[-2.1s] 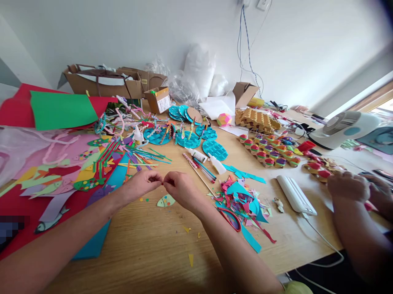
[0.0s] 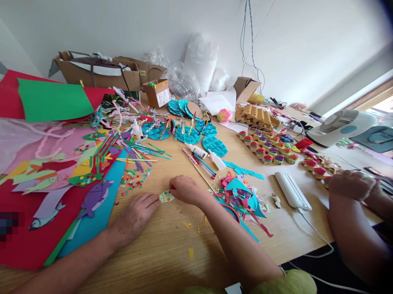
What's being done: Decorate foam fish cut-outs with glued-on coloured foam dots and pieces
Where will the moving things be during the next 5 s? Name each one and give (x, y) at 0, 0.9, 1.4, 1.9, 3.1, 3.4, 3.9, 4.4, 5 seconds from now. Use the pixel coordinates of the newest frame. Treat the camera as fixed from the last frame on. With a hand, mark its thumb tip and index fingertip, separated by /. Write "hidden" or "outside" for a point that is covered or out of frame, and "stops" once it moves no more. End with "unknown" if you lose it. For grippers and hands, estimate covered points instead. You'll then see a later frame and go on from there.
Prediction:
left hand: (152, 205)/(162, 205) (153, 206)/(161, 205) (153, 205)/(161, 205) (153, 206)/(161, 205) (150, 205)/(162, 204) (135, 192)/(146, 192) (128, 176)/(132, 178) (130, 174)/(132, 177) (137, 175)/(140, 178)
right hand: (174, 191)/(171, 192) (174, 189)/(171, 191) (173, 189)/(170, 190) (172, 190)/(170, 192) (180, 185)/(179, 188) (183, 206)/(183, 212) (184, 201)/(177, 203) stops

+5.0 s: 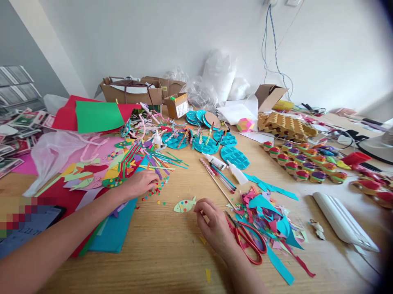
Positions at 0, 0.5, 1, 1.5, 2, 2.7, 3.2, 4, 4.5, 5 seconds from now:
left hand: (157, 182)/(159, 185) (162, 181)/(164, 184) (154, 178)/(155, 182) (150, 175)/(153, 177) (144, 181)/(148, 182) (148, 176)/(146, 179) (151, 176)/(150, 179) (151, 181)/(154, 185) (170, 187)/(172, 189) (202, 182)/(203, 182)
right hand: (202, 213)/(195, 215) (204, 211)/(198, 213) (204, 212)/(198, 214) (203, 212)/(197, 215) (203, 213)/(197, 216) (204, 213)/(198, 214) (206, 212)/(200, 214) (223, 238)/(220, 242) (252, 247)/(246, 242) (262, 253)/(253, 243)

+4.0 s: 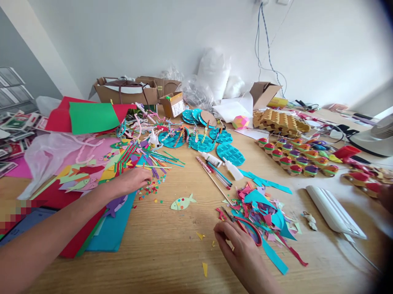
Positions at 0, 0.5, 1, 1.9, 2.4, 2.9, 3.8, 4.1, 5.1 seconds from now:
red-handled scissors: (244, 228) (238, 229) (242, 233) (291, 254) (233, 220) (265, 224) (274, 245) (297, 242) (281, 239)
left hand: (148, 180)/(151, 184) (167, 185)/(169, 187) (197, 179)/(199, 179) (203, 178)/(205, 179) (210, 180)/(210, 183) (212, 199)/(216, 203) (219, 210)/(218, 216) (224, 214)/(224, 220) (249, 221)/(246, 221)
right hand: (219, 233)/(216, 237) (248, 241)/(242, 236) (258, 245)/(249, 237) (267, 240)/(268, 239) (234, 221)/(233, 219) (261, 224)/(260, 224) (276, 244)/(274, 241) (293, 241)/(291, 238) (259, 231)/(265, 230)

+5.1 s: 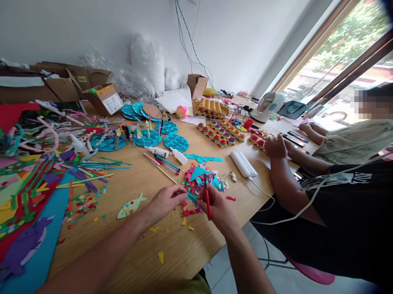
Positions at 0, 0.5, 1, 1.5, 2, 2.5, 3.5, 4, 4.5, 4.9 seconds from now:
red-handled scissors: (208, 200) (204, 212) (186, 234) (186, 233) (186, 211) (184, 213) (178, 231) (180, 232) (181, 232) (181, 235)
small blue foam piece: (191, 196) (181, 199) (178, 204) (175, 207) (173, 212) (171, 212) (168, 204) stops
left hand: (188, 196)/(188, 197) (180, 200)/(177, 202) (178, 206)/(174, 207) (176, 208)/(174, 204) (176, 214)/(170, 212) (176, 214)/(173, 221) (171, 203)/(170, 209) (171, 203)/(168, 208) (171, 205)/(169, 211) (171, 210)/(167, 217)
right hand: (196, 201)/(201, 198) (194, 208)/(200, 211) (179, 225)/(184, 236) (179, 225)/(185, 238) (177, 216)/(181, 214) (177, 214)/(180, 214) (172, 221)/(177, 232) (173, 225)/(183, 236) stops

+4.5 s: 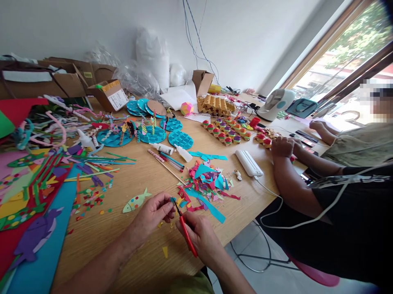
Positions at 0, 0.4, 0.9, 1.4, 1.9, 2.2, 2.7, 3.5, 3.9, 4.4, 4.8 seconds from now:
red-handled scissors: (185, 229) (185, 231) (185, 233) (184, 233) (191, 215) (184, 210) (186, 208) (182, 231) stops
small blue foam piece: (173, 200) (173, 203) (171, 204) (169, 204) (170, 208) (173, 211) (174, 207) (169, 201) stops
left hand: (176, 201)/(174, 207) (177, 206)/(172, 213) (174, 206)/(169, 209) (171, 202)/(167, 207) (171, 206)/(167, 212) (172, 210)/(168, 218) (173, 209)/(172, 215) (171, 202)/(171, 206) (173, 203)/(172, 207) (173, 205)/(170, 211) (172, 206)/(169, 210)
right hand: (178, 222)/(187, 233) (178, 224)/(186, 234) (177, 225)/(187, 236) (174, 228)/(185, 238) (177, 217)/(184, 215) (175, 212)/(179, 210) (175, 209)/(180, 207) (174, 225)/(181, 232) (174, 222)/(181, 232) (174, 226)/(184, 236) (174, 228)/(186, 236)

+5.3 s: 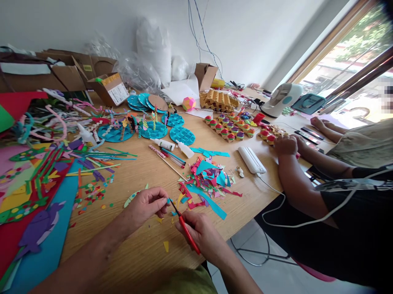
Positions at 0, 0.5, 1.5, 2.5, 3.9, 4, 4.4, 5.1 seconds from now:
red-handled scissors: (185, 227) (187, 193) (166, 189) (164, 212) (178, 174) stops
small blue foam piece: (168, 201) (156, 195) (158, 194) (155, 185) (145, 189) (144, 189) (147, 187) (141, 194)
left hand: (171, 200)/(168, 205) (157, 194)/(154, 198) (157, 195)/(159, 199) (155, 185)/(156, 189) (145, 189)/(144, 196) (144, 190)/(143, 197) (133, 191)/(135, 196) (120, 207)/(127, 208)
right hand: (176, 223)/(188, 233) (187, 190)/(192, 194) (161, 194)/(163, 193) (158, 204)/(165, 213) (150, 190)/(147, 191) (147, 191)/(145, 193) (151, 187)/(147, 190) (146, 193)/(145, 197)

